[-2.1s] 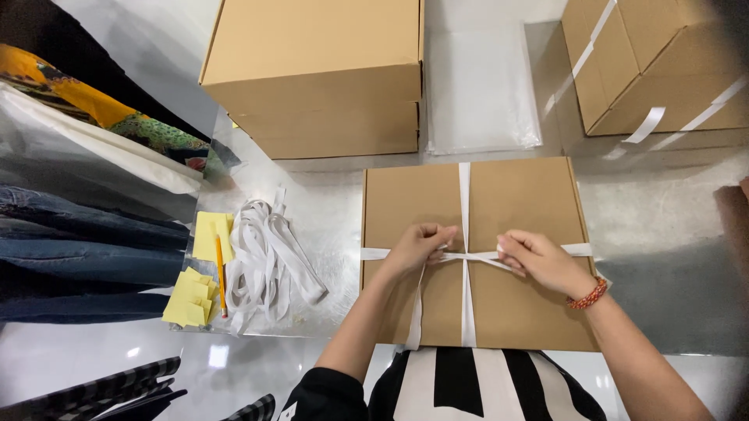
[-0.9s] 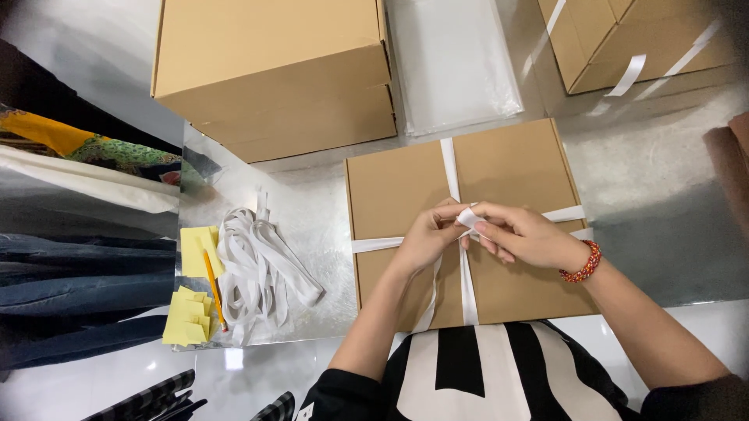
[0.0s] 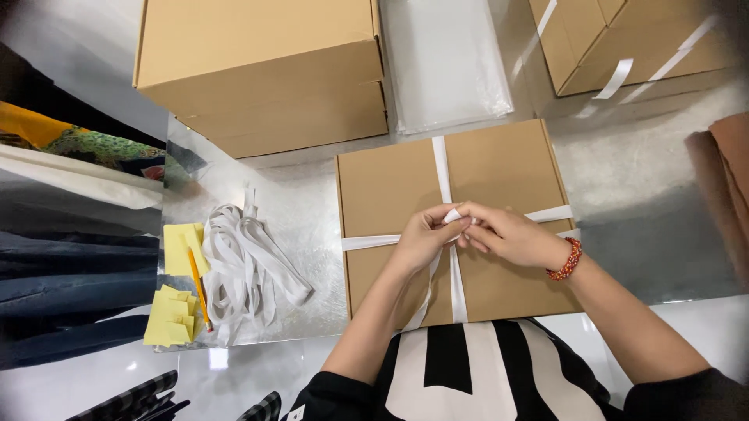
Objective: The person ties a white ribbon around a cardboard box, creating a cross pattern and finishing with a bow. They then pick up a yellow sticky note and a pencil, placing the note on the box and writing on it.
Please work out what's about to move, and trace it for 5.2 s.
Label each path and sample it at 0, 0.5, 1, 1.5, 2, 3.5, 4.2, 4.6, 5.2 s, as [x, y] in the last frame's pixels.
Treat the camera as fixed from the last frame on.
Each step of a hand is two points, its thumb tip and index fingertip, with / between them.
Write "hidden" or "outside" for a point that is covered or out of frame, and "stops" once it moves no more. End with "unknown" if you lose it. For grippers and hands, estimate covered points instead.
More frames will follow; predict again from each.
white ribbon: [452, 228] [459, 226] [475, 233] [471, 222] [469, 223] [448, 224] [445, 224] [464, 210] [446, 221]
left hand: [475, 223]/[479, 206] [470, 221]/[475, 211] [467, 252]/[487, 242] [455, 227]/[474, 220] [455, 229]/[472, 219] [376, 238]/[388, 208] [393, 235]/[396, 221] [464, 219]/[468, 203] [453, 197]/[443, 198]
right hand: [467, 227]/[457, 229] [484, 234]/[485, 206] [492, 219]/[493, 194] [489, 219]/[491, 195] [487, 216]/[478, 204] [544, 219]/[547, 220] [512, 208]/[526, 192] [527, 206]/[521, 189] [538, 197]/[532, 183]

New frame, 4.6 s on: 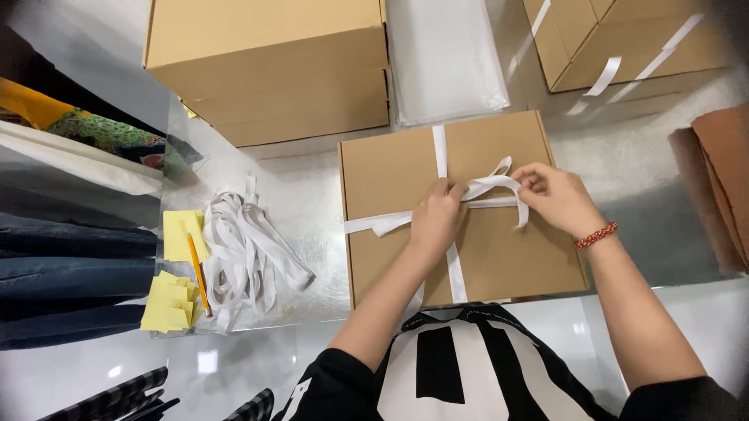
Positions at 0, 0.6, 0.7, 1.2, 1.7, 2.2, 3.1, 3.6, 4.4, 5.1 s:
white ribbon: [461, 199] [441, 214] [441, 214] [445, 209] [447, 205] [449, 211] [446, 209] [453, 203] [450, 208] [456, 204]
left hand: [461, 207]/[465, 192] [451, 186]/[440, 188] [450, 184]/[439, 187] [452, 172]/[446, 159] [437, 179]/[434, 188] [383, 207]/[379, 214] [395, 272]/[392, 250] [468, 182]/[469, 175] [419, 200]/[418, 191] [290, 309]/[282, 303]
right hand: [522, 195]/[515, 179] [531, 186]/[526, 173] [534, 217]/[528, 204] [494, 278]/[488, 256] [459, 139]/[447, 126] [431, 261]/[425, 258] [495, 188]/[492, 179] [500, 165]/[495, 168] [475, 210]/[467, 203] [319, 281]/[313, 282]

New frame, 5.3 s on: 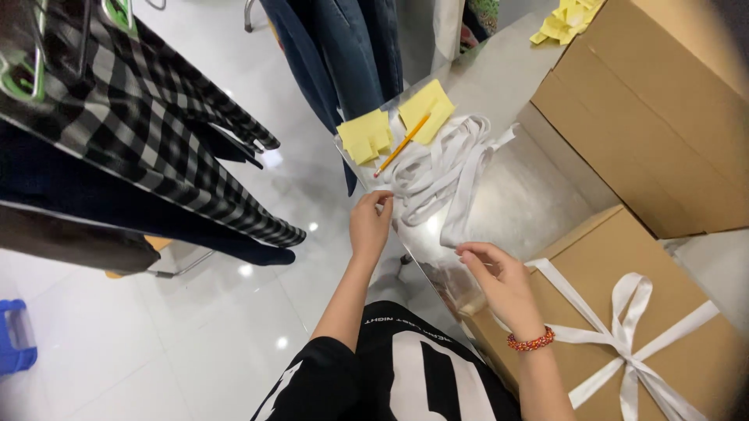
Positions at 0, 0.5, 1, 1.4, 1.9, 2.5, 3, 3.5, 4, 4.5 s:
yellow pencil: [403, 144] [403, 144] [421, 137] [423, 125] [418, 135] [422, 138] [435, 139] [450, 141] [458, 140] [477, 128]
creased yellow sticky note: [426, 111] [426, 111] [431, 109] [438, 98] [424, 89] [448, 109] [392, 77] [397, 137] [397, 145] [397, 145]
left hand: [388, 199]/[391, 195] [392, 137]/[391, 137] [413, 138]/[411, 136] [416, 138]/[416, 125] [428, 124]/[426, 128] [428, 112]/[429, 114] [373, 82]/[375, 81] [389, 119]/[394, 120] [411, 109]/[404, 105] [419, 106]/[413, 97]
right hand: [464, 252]/[457, 244] [425, 158]/[425, 156] [441, 126]/[439, 126] [430, 129]/[431, 129] [410, 138]/[425, 122] [413, 151]/[419, 139] [422, 152]/[427, 140] [437, 152]/[440, 141] [445, 148]/[446, 138] [457, 126]/[458, 121]

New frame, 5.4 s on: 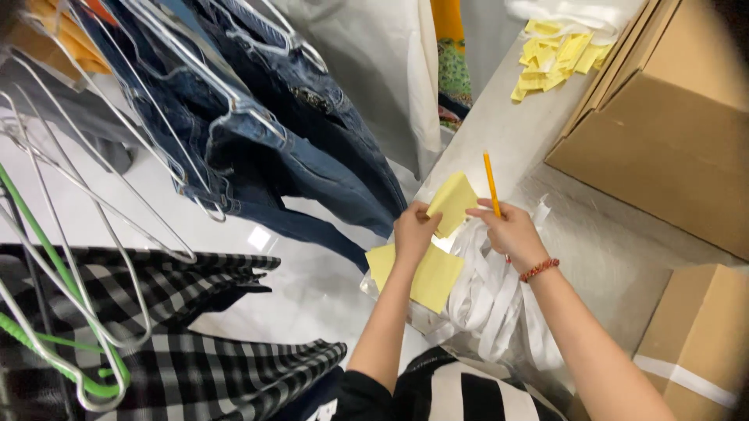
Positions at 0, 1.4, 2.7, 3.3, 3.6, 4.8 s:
yellow pencil: [496, 206] outside outside outside outside outside
flat yellow sticky note: [452, 203] [718, 410] outside outside outside outside
left hand: [439, 215]/[432, 210] [647, 328]/[649, 314] outside outside outside outside
right hand: [478, 211]/[478, 203] [714, 372]/[704, 365] outside outside outside outside

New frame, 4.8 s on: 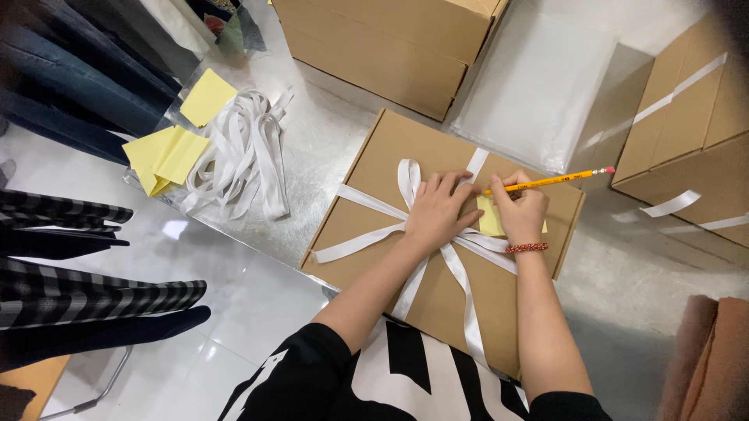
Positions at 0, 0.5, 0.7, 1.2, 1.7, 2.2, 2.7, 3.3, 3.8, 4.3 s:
yellow pencil: [548, 181] [549, 184] [549, 184] [559, 185] [567, 188] [570, 188] [573, 189] [568, 197] [575, 199] [577, 202]
right hand: [494, 176]/[498, 188] [497, 178]/[501, 189] [500, 178]/[503, 188] [504, 173]/[507, 181] [509, 178]/[512, 185] [515, 177]/[516, 184] [519, 178]/[520, 185] [524, 184]/[523, 191] stops

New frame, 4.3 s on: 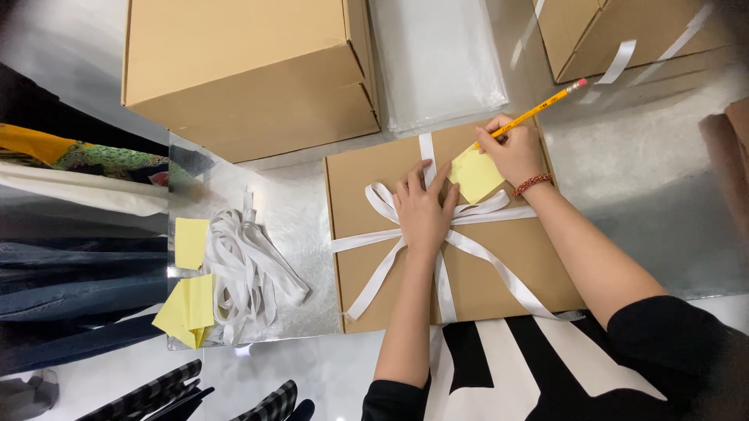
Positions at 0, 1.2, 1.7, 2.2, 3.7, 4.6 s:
yellow pencil: [529, 113] [528, 102] [531, 101] [532, 100] [544, 125] [534, 137]
flat yellow sticky note: [475, 173] [477, 169] [476, 167] [474, 167] [474, 167] [472, 138]
left hand: [454, 188]/[448, 165] [453, 185]/[447, 163] [453, 185]/[446, 162] [454, 185]/[443, 163] [453, 185]/[441, 162] [428, 174]/[418, 167]
right hand: [478, 131]/[481, 139] [479, 122]/[485, 128] [483, 117]/[488, 126] [486, 116]/[491, 125] [488, 113]/[483, 116] [502, 118]/[506, 111]

